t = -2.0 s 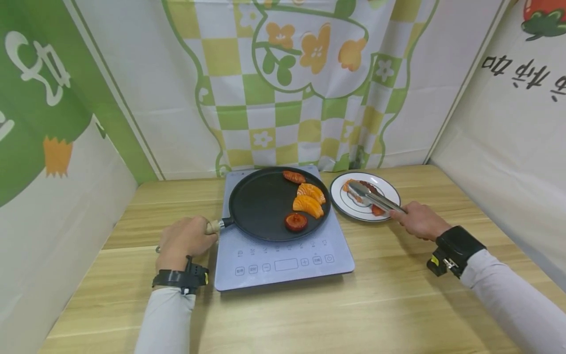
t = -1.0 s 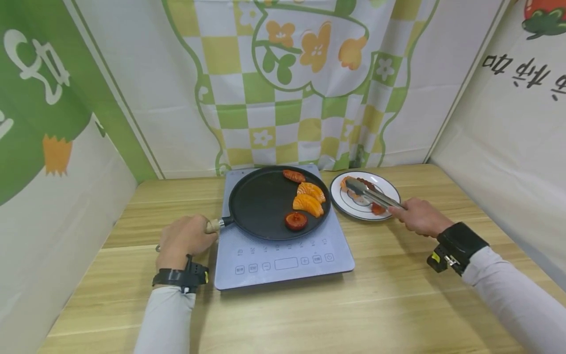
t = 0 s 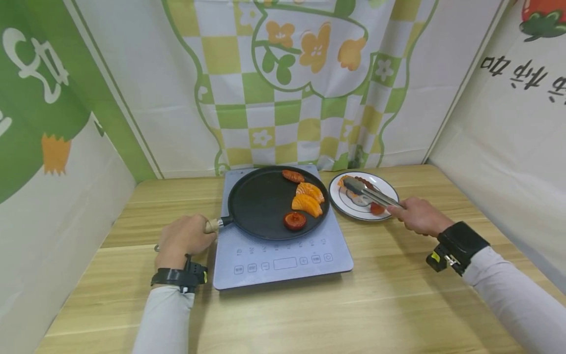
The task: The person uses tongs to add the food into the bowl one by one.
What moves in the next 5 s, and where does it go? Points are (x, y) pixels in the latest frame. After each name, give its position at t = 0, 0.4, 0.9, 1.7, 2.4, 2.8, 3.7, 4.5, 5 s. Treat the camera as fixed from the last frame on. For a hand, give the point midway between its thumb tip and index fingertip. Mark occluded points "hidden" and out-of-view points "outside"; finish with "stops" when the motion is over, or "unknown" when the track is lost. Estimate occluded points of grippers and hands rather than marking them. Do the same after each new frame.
metal tongs: (378, 196) (377, 193) (374, 192) (373, 189) (366, 186) (359, 185) (346, 186) (334, 186) (325, 186)
orange salmon slice: (347, 187) (344, 183) (342, 180) (339, 177) (330, 175) (323, 175) (310, 176) (297, 176) (288, 177)
right hand: (383, 213) (381, 211) (381, 210) (380, 206) (372, 204) (367, 204) (357, 202) (347, 202) (338, 201)

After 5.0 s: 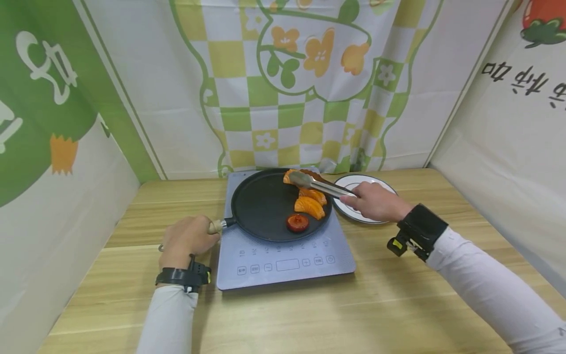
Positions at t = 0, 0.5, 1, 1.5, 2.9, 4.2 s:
metal tongs: (328, 188) (321, 189) (315, 192) (312, 194) (311, 194) (333, 190)
orange salmon slice: (291, 179) (284, 181) (280, 185) (279, 189) stops
right hand: (341, 203) (333, 203) (326, 205) (323, 206) (322, 203) (346, 206)

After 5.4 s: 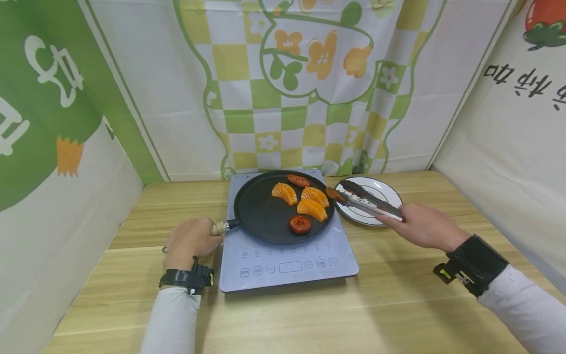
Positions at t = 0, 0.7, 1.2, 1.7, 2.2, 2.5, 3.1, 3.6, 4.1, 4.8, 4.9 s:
metal tongs: (371, 204) (386, 209) (393, 212) (402, 216) (407, 218) (403, 218) (401, 219) (400, 219) (397, 216) (393, 212) (393, 212)
right hand: (379, 222) (395, 229) (404, 235) (412, 236) (413, 237) (409, 237) (409, 238) (405, 237) (403, 233) stops

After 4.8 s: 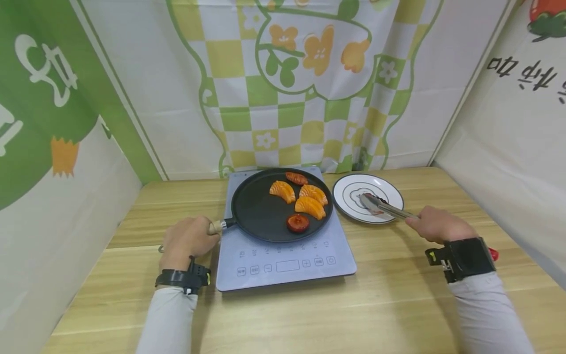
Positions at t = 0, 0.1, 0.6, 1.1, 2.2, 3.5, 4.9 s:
metal tongs: (393, 209) (392, 210) (389, 209) (389, 209) (387, 206) (381, 202) (369, 202)
red scored sausage: (374, 206) (374, 205) (370, 205) (369, 204) (365, 200) (355, 193) (340, 190)
right hand: (402, 226) (402, 227) (398, 224) (397, 223) (393, 220) (387, 217) (378, 218)

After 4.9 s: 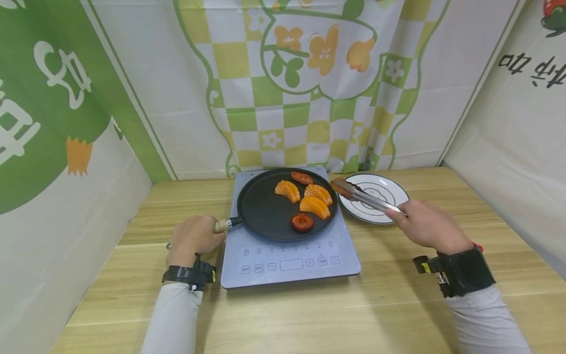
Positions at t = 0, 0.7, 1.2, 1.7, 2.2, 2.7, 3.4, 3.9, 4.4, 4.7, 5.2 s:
metal tongs: (373, 202) (362, 200) (349, 201) (334, 202) (318, 205) (310, 206) (307, 207) stops
red scored sausage: (344, 190) (331, 189) (320, 191) (305, 193) (290, 197) (284, 199) (280, 200) (278, 202) (277, 205) stops
right hand: (383, 218) (374, 219) (363, 220) (348, 219) (329, 218) (321, 216) stops

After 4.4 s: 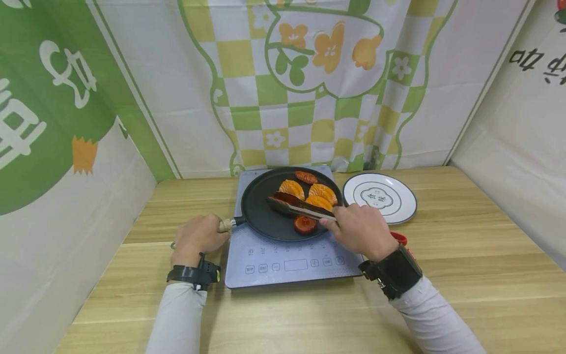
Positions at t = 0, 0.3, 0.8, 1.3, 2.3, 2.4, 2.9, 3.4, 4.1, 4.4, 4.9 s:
metal tongs: (310, 209) (310, 211) (310, 209) (316, 205) (343, 194) (347, 194) (360, 191) (374, 192) (384, 195) (386, 196) (388, 200)
right hand: (322, 224) (321, 223) (323, 220) (329, 218) (354, 211) (356, 210) (367, 207) (379, 207) (390, 212) (391, 213) (393, 219)

